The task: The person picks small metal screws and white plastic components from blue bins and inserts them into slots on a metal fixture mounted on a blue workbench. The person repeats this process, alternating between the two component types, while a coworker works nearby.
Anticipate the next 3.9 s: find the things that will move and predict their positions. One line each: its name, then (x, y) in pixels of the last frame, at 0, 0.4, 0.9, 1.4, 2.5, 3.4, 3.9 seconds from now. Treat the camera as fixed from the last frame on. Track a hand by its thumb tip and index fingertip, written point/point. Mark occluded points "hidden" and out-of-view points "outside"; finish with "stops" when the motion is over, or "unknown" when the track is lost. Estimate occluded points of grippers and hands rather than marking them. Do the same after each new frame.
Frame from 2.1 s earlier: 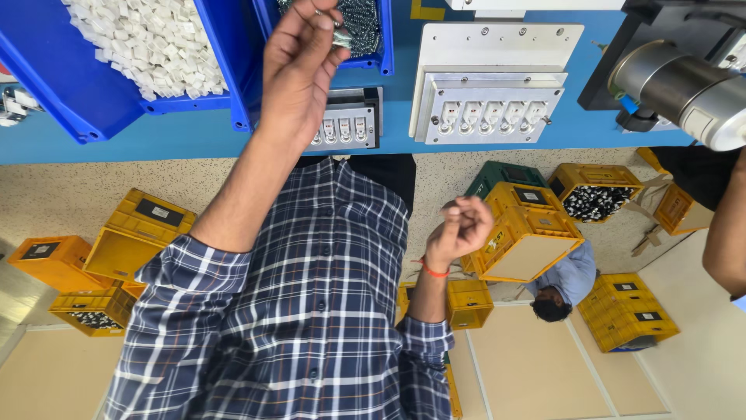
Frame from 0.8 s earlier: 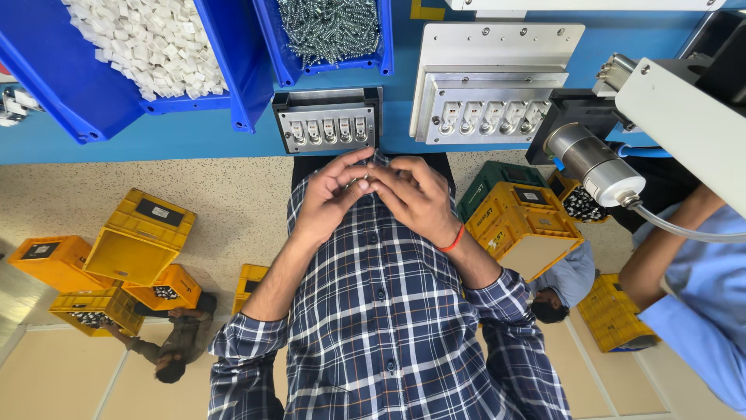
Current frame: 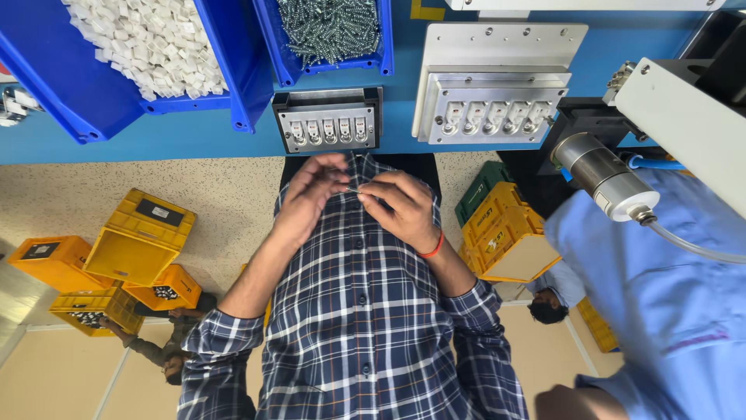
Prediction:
handful of small metal screws: (346, 188) (280, 175) (265, 184) (258, 182) (268, 173) (257, 165) (265, 164)
left hand: (331, 176)/(343, 160) (283, 178)/(295, 166) (269, 189)/(276, 174) (264, 186)/(273, 168) (286, 184)/(290, 170) (264, 163)/(267, 153) (273, 160)/(277, 153)
right hand: (358, 196)/(363, 189) (336, 176)/(339, 170) (351, 137)/(353, 132) (343, 139)/(336, 124) (287, 175)/(293, 165) (338, 136)/(339, 129) (336, 134)/(337, 128)

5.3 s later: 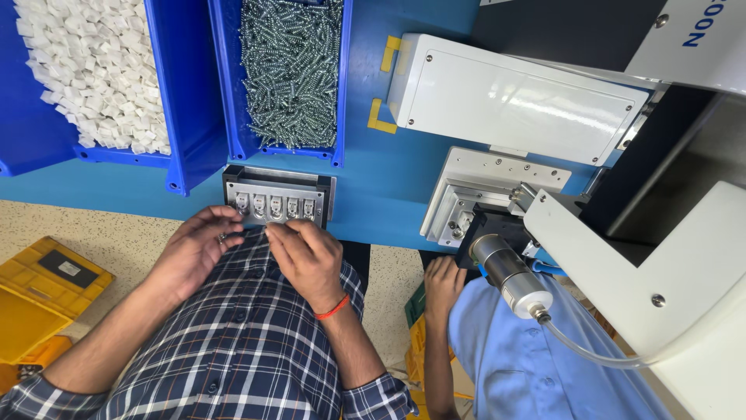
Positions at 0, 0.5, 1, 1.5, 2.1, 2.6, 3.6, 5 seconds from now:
handful of small metal screws: (221, 237) (221, 232) (220, 227) (229, 232) (231, 209) (235, 217) (204, 234) (229, 238)
left hand: (227, 224)/(235, 214) (223, 226)/(238, 219) (227, 233)/(235, 221) (230, 235)/(238, 226) (232, 214)/(240, 195) (232, 223)/(241, 203) (202, 241)/(210, 223) (235, 242)/(241, 231)
right hand: (267, 234)/(272, 226) (268, 234)/(273, 225) (268, 232)/(275, 224) (266, 238)/(270, 229) (264, 227)/(267, 220) (271, 224)/(274, 214) (275, 218)/(276, 209) (242, 244)/(242, 234)

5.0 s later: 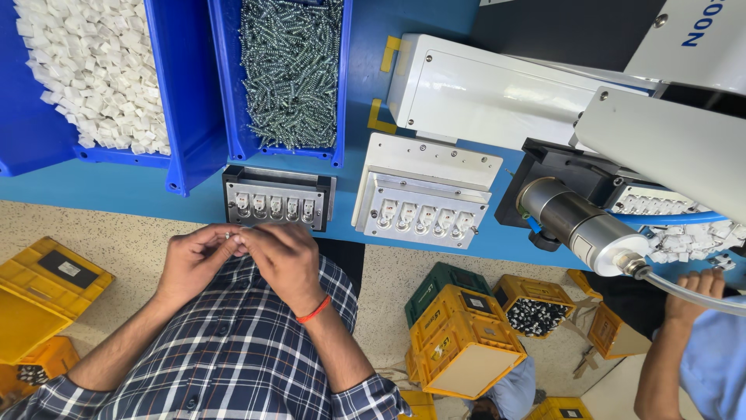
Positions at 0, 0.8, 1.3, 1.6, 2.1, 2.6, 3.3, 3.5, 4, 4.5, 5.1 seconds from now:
handful of small metal screws: (230, 237) (231, 256) (214, 233) (219, 230) (224, 231) hidden hidden hidden hidden hidden hidden
left hand: (236, 242)/(242, 231) (224, 257)/(231, 251) (213, 233)/(224, 229) (218, 232)/(229, 227) (224, 232)/(236, 227) (201, 219)/(213, 209) (218, 220)/(242, 201) (267, 169)/(301, 134) (146, 100)/(126, 66) (150, 99)/(146, 89) (57, 61)/(47, 71)
right hand: (244, 243)/(244, 233) (248, 237)/(245, 230) (261, 215)/(261, 206) (260, 219)/(260, 211) (238, 233)/(233, 217) (243, 226)/(241, 217) (241, 219)/(244, 215) (242, 217)/(245, 213) (240, 217)/(239, 211) (241, 215)/(240, 207) (258, 246)/(263, 235)

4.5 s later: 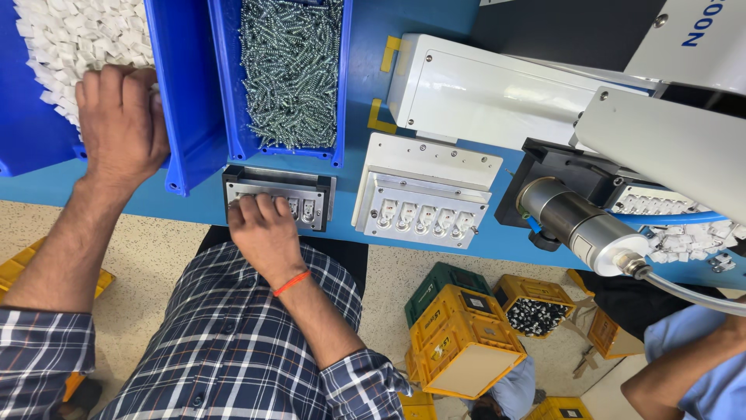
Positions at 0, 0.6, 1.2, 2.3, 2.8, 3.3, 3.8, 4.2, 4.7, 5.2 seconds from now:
handful of small white plastic pieces: hidden (55, 111) (143, 233) (206, 250) (218, 244) (216, 245) (225, 237) (239, 238) (245, 241) (230, 243)
left hand: (151, 101)/(147, 91) (58, 63)/(48, 74) (125, 215)/(149, 214) (201, 241)/(219, 234) (212, 233)/(233, 236) (209, 226)/(228, 236) (213, 219)/(239, 225) (230, 223)/(257, 223) (241, 230)/(262, 231) (231, 237)/(248, 231)
right hand: (242, 216)/(240, 208) (259, 247)/(264, 237) (156, 297)/(161, 269) (262, 251)/(259, 240) (313, 225)/(313, 215) (307, 217)/(307, 207) (307, 209)/(306, 203) (263, 245)/(268, 227) (274, 235)/(267, 217) (291, 216)/(288, 208)

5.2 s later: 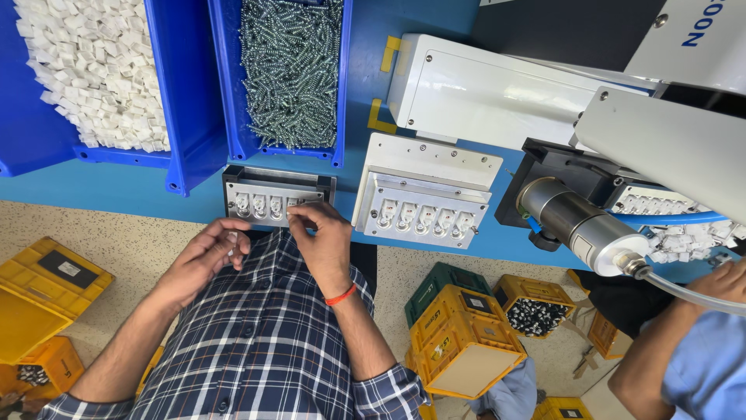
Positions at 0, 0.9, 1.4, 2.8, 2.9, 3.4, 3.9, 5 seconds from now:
handful of small white plastic pieces: (231, 243) (237, 241) (233, 237) (225, 237) (223, 230) (210, 227) (211, 224) hidden
left hand: (231, 236)/(248, 230) (235, 242)/(249, 237) (230, 231)/(250, 223) (221, 229)/(239, 224) (216, 229)/(233, 218) (202, 221)/(217, 214) (202, 224)/(214, 220) (130, 199)/(120, 193)
right hand: (292, 215)/(289, 207) (256, 240)/(251, 229) (278, 213)/(276, 203) (240, 230)/(236, 221) (251, 216)/(250, 208) (258, 207)/(255, 202) (252, 201)/(251, 192) (241, 204)/(237, 200)

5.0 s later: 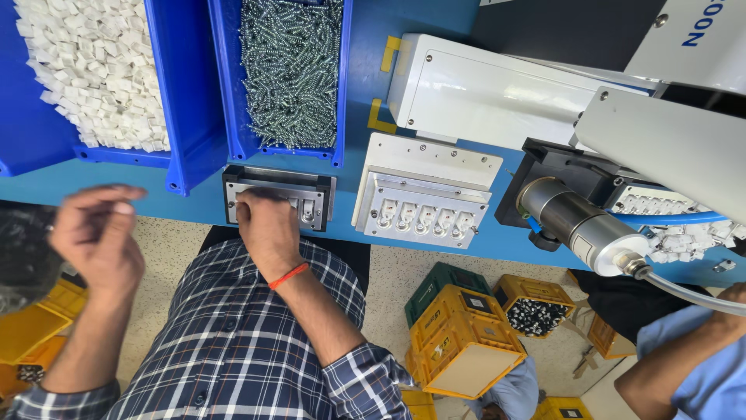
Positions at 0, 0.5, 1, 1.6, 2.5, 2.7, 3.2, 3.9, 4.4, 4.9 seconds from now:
metal five-slot fixture plate: (280, 205) (280, 205) (280, 205) (280, 205) (280, 205) (276, 209) (278, 242) hidden hidden hidden
metal fixture plate with white switch parts: (424, 215) (424, 215) (424, 215) (424, 215) (424, 215) (424, 215) (424, 215) (428, 218) (313, 265) (281, 215)
metal fixture plate with white switch parts: (655, 203) (655, 203) (655, 203) (655, 203) (655, 203) (655, 203) (655, 203) (655, 203) (649, 207) (443, 257)
set of white switch modules: (303, 209) (242, 202) (207, 218) (254, 218) (22, 208) hidden hidden hidden hidden hidden
left hand: (130, 199)/(119, 194) (235, 220)/(227, 194) (219, 226)/(216, 206) (266, 230)/(260, 211) (88, 198)/(102, 201) (81, 192)/(96, 195) (119, 200)/(125, 202) (416, 220)/(439, 194) (290, 271)/(309, 234) (272, 239)/(282, 191)
right hand: (240, 205)/(236, 200) (243, 210)/(250, 194) (269, 230)/(275, 210) (308, 227)/(310, 213) (153, 238)/(139, 218) (240, 242)/(232, 226) (294, 256)/(288, 235) (572, 259)/(589, 243) (658, 214)/(659, 198) (431, 267)/(455, 223)

